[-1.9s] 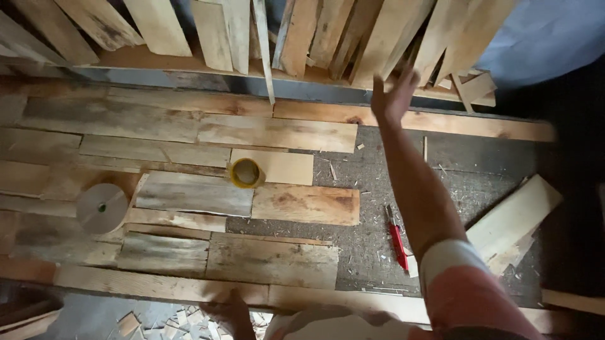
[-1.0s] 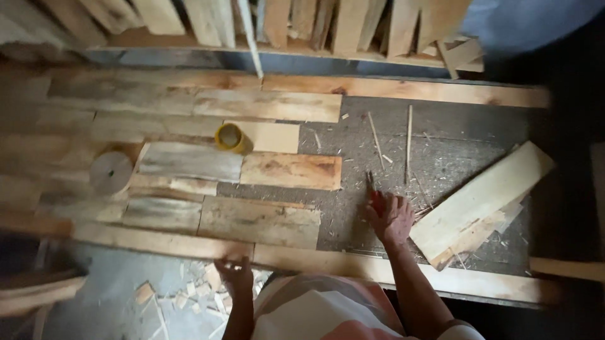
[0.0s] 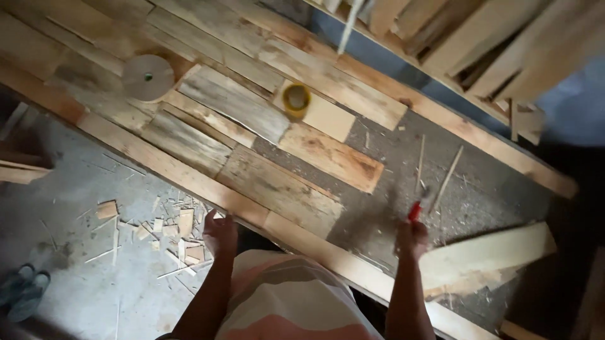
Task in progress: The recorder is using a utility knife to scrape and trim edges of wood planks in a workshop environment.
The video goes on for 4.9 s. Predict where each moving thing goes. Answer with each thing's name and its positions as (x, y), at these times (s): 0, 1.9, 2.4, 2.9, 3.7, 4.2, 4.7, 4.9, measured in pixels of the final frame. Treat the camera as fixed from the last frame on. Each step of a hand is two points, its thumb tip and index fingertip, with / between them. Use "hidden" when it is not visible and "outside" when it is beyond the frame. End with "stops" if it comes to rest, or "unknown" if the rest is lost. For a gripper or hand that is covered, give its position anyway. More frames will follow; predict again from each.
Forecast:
red utility knife: (415, 211) hidden outside outside (259, 88) (384, 210) (374, 233) (365, 234)
long gray-stained wood plank: hidden hidden outside outside (287, 40) (434, 158) (426, 203) (416, 209)

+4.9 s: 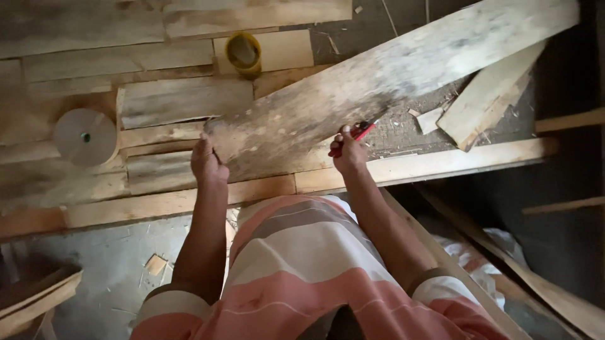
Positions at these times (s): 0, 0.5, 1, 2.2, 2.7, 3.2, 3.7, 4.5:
red utility knife: (360, 133) (381, 127) (513, 119) (469, 189) (451, 111) (457, 88) (465, 61) (472, 119)
long gray-stained wood plank: (388, 80) (401, 70) (438, 99) (429, 113) (221, 67) (277, 47) (278, 54) (285, 52)
left hand: (201, 136)/(207, 135) (221, 145)/(224, 146) (258, 153)/(256, 153) (164, 77)/(166, 80) (38, 70)/(39, 48) (151, 98)/(153, 91) (242, 81)/(245, 71) (245, 93)/(244, 83)
right hand: (345, 125)/(345, 127) (367, 119)/(368, 122) (482, 123)/(488, 111) (458, 193)/(451, 190) (481, 113)/(482, 114) (523, 22)/(528, 16) (448, 58)/(456, 39) (458, 126)/(466, 109)

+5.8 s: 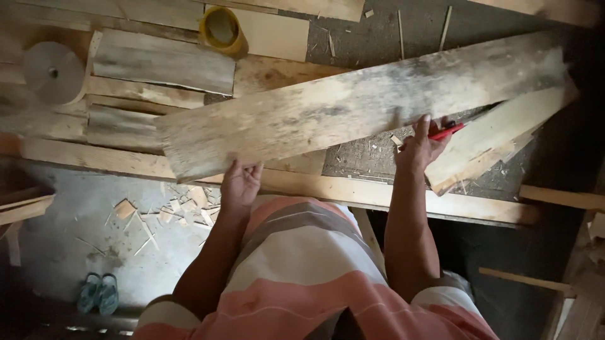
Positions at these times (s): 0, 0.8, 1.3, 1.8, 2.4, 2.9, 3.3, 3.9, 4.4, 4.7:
red utility knife: (446, 131) (433, 132) (454, 133) (458, 116) (447, 127) (406, 117) (423, 130) (420, 127) (430, 123) (441, 112)
long gray-stained wood plank: (378, 101) (381, 106) (400, 109) (392, 93) (393, 93) (384, 87) (395, 89) (395, 91) (400, 89) (387, 75)
yellow plastic cup: (223, 30) (223, 30) (223, 30) (223, 30) (223, 30) (223, 30) (223, 30) (222, 47) (215, 48) (214, 46)
left hand: (234, 159)/(239, 149) (255, 141)/(262, 136) (227, 141)/(220, 131) (234, 128)/(231, 117) (231, 124)/(231, 112) (230, 121)/(223, 110) (229, 88)/(197, 73) (239, 55)/(202, 31) (235, 67)/(185, 44) (242, 107)/(236, 100)
right hand: (425, 117)/(443, 117) (410, 122)/(419, 123) (432, 123)/(438, 126) (437, 107)/(435, 113) (434, 122)/(439, 122) (395, 114)/(399, 115) (406, 123)/(419, 121) (404, 117)/(402, 122) (416, 115)/(414, 117) (426, 111)/(421, 112)

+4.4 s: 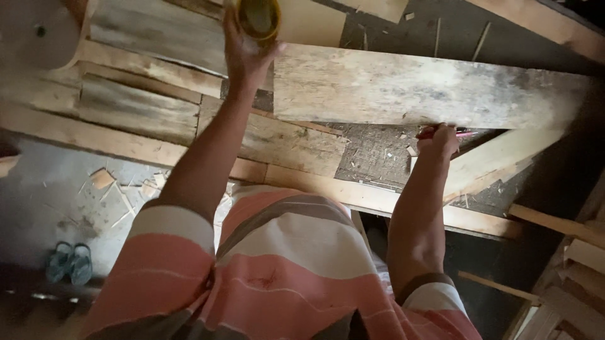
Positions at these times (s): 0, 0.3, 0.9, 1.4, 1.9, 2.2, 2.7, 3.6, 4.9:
red utility knife: (459, 133) (475, 125) (488, 98) (460, 96) (461, 113) (467, 164) (433, 161) (435, 199) (405, 140)
long gray-stained wood plank: (435, 93) (439, 81) (456, 40) (452, 51) (442, 53) stops
short pale wood offcut: (420, 168) (420, 168) (420, 168) (420, 168) (420, 168) (420, 168) (433, 169) (469, 173) (404, 157)
left hand: (283, 45)/(232, 10) (286, 91)/(278, 82) (313, 15)/(318, 19) (331, 49)/(310, 33) (336, 64)/(325, 64) (344, 91)/(337, 80) (355, 126)/(355, 117) (391, 167)/(392, 163) (391, 85)/(391, 78)
right hand: (447, 123)/(445, 125) (460, 121)/(455, 121) (473, 102)/(465, 98) (444, 86)/(443, 86) (444, 107)/(451, 100) (458, 162)/(464, 160) (429, 169)/(437, 153) (419, 195)/(445, 181) (390, 135)/(395, 127)

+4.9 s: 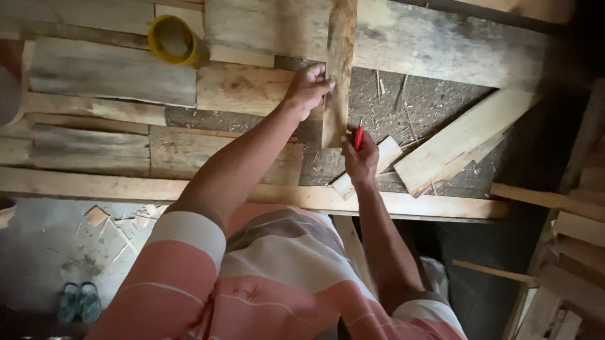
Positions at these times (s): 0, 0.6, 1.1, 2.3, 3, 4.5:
red utility knife: (358, 138) (364, 119) (362, 116) (364, 116) (363, 35) (358, 97)
narrow brown wood strip: (338, 74) (350, 60) (349, 60) (346, 60) (341, 65) (346, 68)
left hand: (335, 83)/(335, 75) (337, 52)/(353, 26) (346, 63)/(357, 24) (338, 59)/(353, 22) (343, 58)/(350, 23) (335, 60)/(352, 27)
right hand: (341, 137)/(346, 126) (348, 117)/(350, 111) (348, 114)/(350, 109) (354, 115)/(353, 112) (368, 44)/(373, 25) (365, 105)/(360, 89)

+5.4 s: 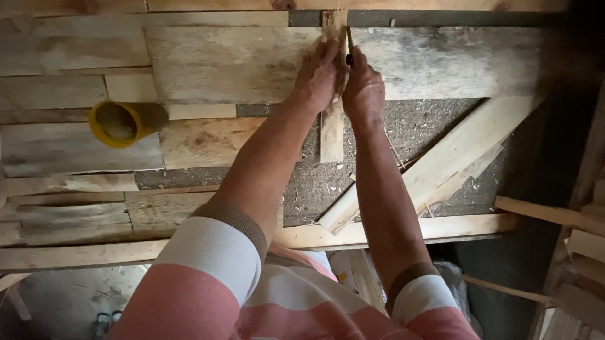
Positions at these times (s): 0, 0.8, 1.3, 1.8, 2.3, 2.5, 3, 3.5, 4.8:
red utility knife: (351, 57) (350, 83) (350, 117) (362, 110) (354, 46) (355, 44) (358, 94) (368, 122) (453, 117)
narrow brown wood strip: (334, 87) (335, 86) (338, 88) (336, 87) (338, 87) (339, 85) (341, 78) (345, 71) (447, 67)
left hand: (336, 75)/(335, 44) (333, 82)/(336, 44) (337, 80)/(341, 45) (327, 86)/(339, 47) (341, 72)/(347, 47) (339, 78)/(345, 42) (338, 77)/(347, 35) (336, 85)/(342, 43) (226, 211)/(209, 196)
right hand: (353, 63)/(354, 46) (360, 97)/(352, 81) (359, 128)/(353, 109) (368, 120)/(365, 110) (354, 57)/(359, 41) (357, 52)/(359, 35) (365, 101)/(362, 91) (334, 137)/(356, 118) (415, 122)/(433, 112)

